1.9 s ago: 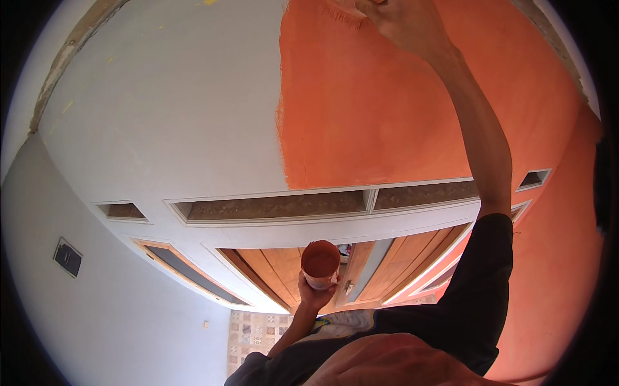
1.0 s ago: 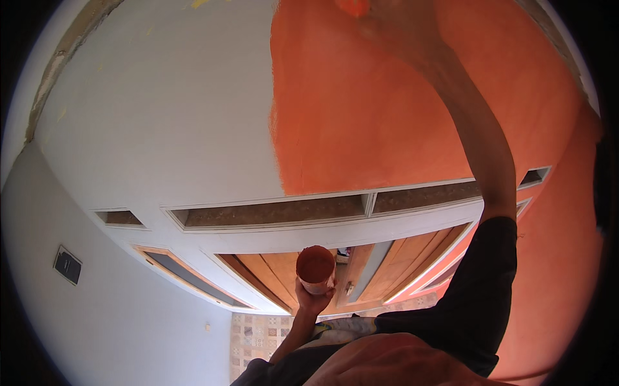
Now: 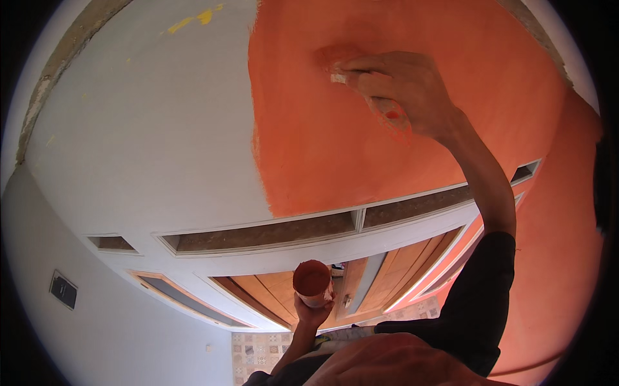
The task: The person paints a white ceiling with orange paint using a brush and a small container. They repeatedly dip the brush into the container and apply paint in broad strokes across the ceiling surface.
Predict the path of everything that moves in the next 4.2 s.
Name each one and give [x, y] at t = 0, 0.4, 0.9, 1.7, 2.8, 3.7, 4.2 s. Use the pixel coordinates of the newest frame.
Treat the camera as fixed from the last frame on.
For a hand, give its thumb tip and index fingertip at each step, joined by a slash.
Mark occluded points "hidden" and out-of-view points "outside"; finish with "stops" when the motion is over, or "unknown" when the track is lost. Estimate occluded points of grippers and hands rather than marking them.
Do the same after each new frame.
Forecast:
paintbrush with wooden handle: [368, 89] [348, 41] [475, 60] [482, 32] [375, 65] [353, 132] [344, 109]
left hand: [298, 284]/[319, 275] [300, 282]/[321, 273] [300, 285]/[326, 276] [302, 285]/[327, 276] [303, 286]/[323, 277] [299, 293]/[319, 283] [289, 296]/[308, 283]
right hand: [358, 94]/[351, 83] [342, 34]/[340, 29] [467, 52]/[469, 41] [464, 9]/[466, 14] [378, 59]/[368, 52] [340, 137]/[333, 133] [348, 107]/[335, 98]

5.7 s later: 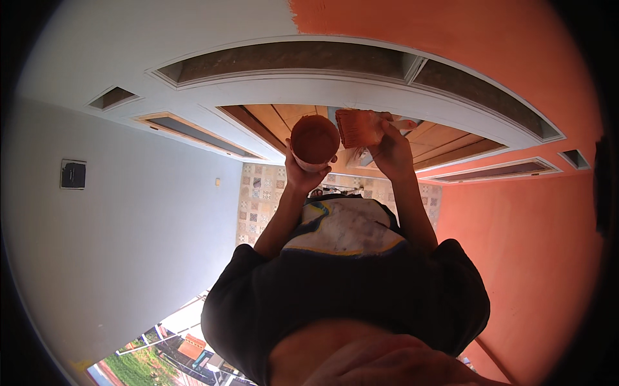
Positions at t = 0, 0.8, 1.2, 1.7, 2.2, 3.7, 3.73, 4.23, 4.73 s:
small paint container: [314, 143] [320, 141] [321, 138] [319, 143] [314, 144] [319, 131] [319, 130] [322, 134] [323, 134]
paintbrush with wooden handle: [375, 127] [367, 126] [361, 111] [325, 126] [320, 129] [336, 122] [336, 122] [355, 105] [366, 93]
left hand: [289, 146]/[317, 130] [288, 137]/[314, 127] stops
right hand: [385, 121]/[384, 114] [374, 118]/[369, 112] [354, 113]/[353, 98] [315, 136]/[313, 126] [312, 140]/[309, 127] [324, 124]/[316, 115] [325, 124]/[317, 115] [346, 105]/[347, 96] [358, 87]/[364, 81]

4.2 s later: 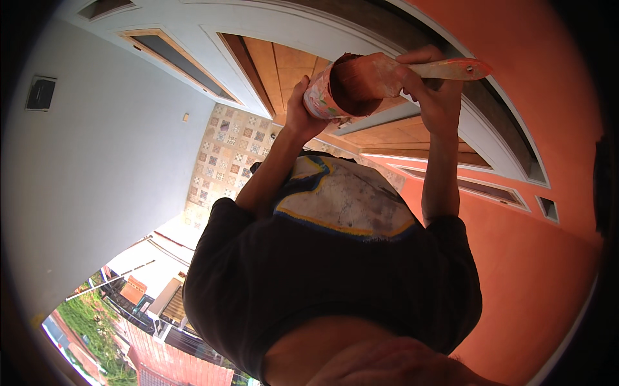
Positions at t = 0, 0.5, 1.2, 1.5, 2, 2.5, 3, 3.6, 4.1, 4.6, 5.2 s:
small paint container: [338, 89] [338, 90] [336, 93] [336, 85] [361, 30] [366, 22] [374, 32] [368, 32] [361, 14] outside outside
paintbrush with wooden handle: [406, 73] [420, 68] [416, 71] [448, 62] [465, 4] [460, 34] [463, 18] outside outside hidden hidden
left hand: [299, 76]/[333, 72] [298, 77]/[329, 72] [299, 81]/[331, 77] [299, 77]/[327, 71] [319, 28]/[362, 27] [319, 15]/[366, 17] [324, 19]/[363, 23] [317, 23]/[354, 18] [306, 15]/[354, 9] outside outside
right hand: [397, 70]/[401, 62] [417, 58]/[421, 56] [411, 62]/[414, 59] [452, 51]/[455, 49] [496, 4]/outside [445, 41]/[443, 24] [452, 32]/[449, 12] outside outside unknown

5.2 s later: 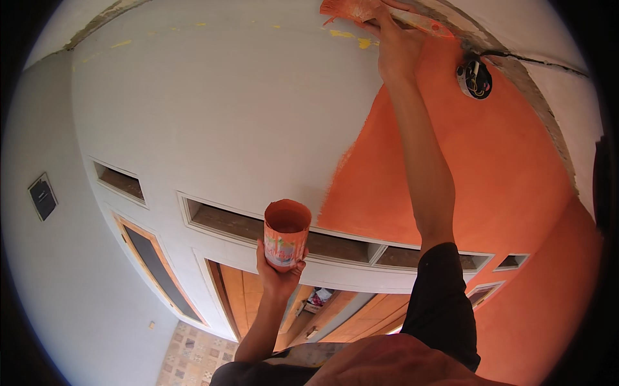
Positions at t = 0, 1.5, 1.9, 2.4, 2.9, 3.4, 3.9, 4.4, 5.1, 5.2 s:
small paint container: [286, 234] [284, 240] [285, 241] [282, 241] [283, 248] [282, 249] stops
paintbrush with wooden handle: [382, 14] [445, 42] [420, 23] [462, 50] [402, 54] [405, 55] [331, 152] [392, 81] [414, 64] [363, 115]
left hand: [258, 240]/[286, 231] [258, 243]/[285, 236] [257, 244]/[287, 237] [257, 245]/[286, 237] [257, 252]/[286, 244] [257, 252]/[286, 244] [262, 252]/[288, 245] [263, 253]/[287, 246] stops
right hand: [378, 6]/[377, 7] [437, 31]/[444, 34] [406, 9]/[407, 10] [450, 37]/[452, 41] [398, 46]/[394, 36] [392, 59]/[393, 51] [342, 134]/[332, 127] [394, 78]/[388, 71] [402, 60]/[402, 54] [372, 108]/[361, 99]

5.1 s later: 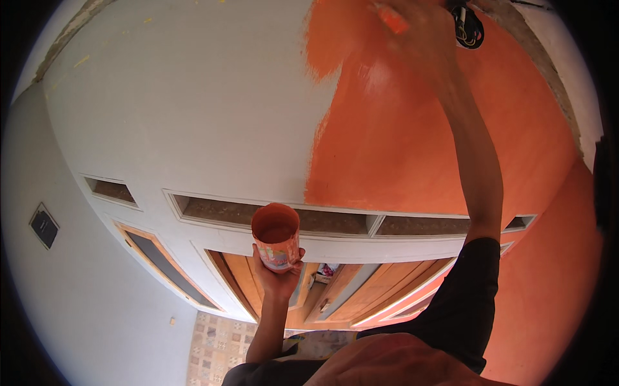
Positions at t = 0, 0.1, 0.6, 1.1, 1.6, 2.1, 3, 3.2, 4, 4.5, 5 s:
small paint container: [277, 237] [276, 237] [278, 240] [276, 239] [270, 239] [267, 240] [267, 242] [267, 242] [264, 243] [266, 242] [269, 243]
paintbrush with wooden handle: [387, 14] [335, 79] [350, 31] outside [286, 55] [299, 28] [266, 22] outside outside [272, 22] hidden
left hand: [257, 243]/[281, 231] [258, 243]/[282, 230] [253, 245]/[282, 232] [252, 245]/[281, 231] [246, 246]/[275, 232] [247, 247]/[271, 233] [244, 249]/[271, 234] [245, 250]/[270, 236] [240, 249]/[268, 234] [244, 248]/[271, 234] [247, 249]/[273, 235]
right hand: [372, 10]/[370, 3] [344, 69]/[328, 61] outside outside [292, 58]/[293, 51] [305, 9]/[291, 3] [277, 26]/[271, 23] outside outside [281, 13]/[274, 9] outside

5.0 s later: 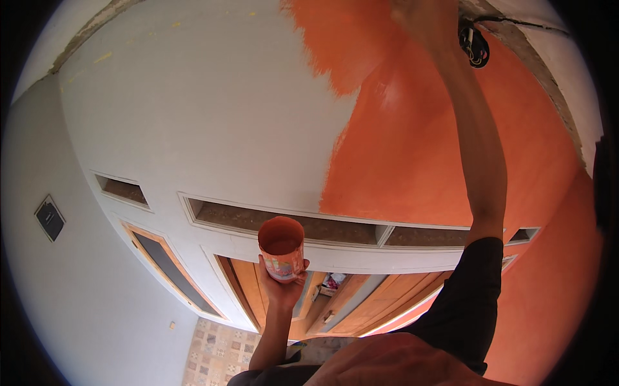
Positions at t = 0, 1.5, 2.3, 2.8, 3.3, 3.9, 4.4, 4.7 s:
small paint container: [282, 249] [297, 247] [297, 244] [292, 246] [297, 249] stops
paintbrush with wooden handle: hidden [326, 18] [390, 11] outside [329, 4] [338, 43] [350, 63] [380, 36]
left hand: [260, 254]/[287, 242] [280, 251]/[304, 242] [278, 247]/[303, 238] [274, 250]/[298, 239] [277, 254]/[302, 244] stops
right hand: outside [328, 16]/[318, 10] [391, 9]/outside outside [329, 5]/[320, 1] [345, 32]/[330, 26] [362, 51]/[342, 40] [379, 33]/[365, 19]

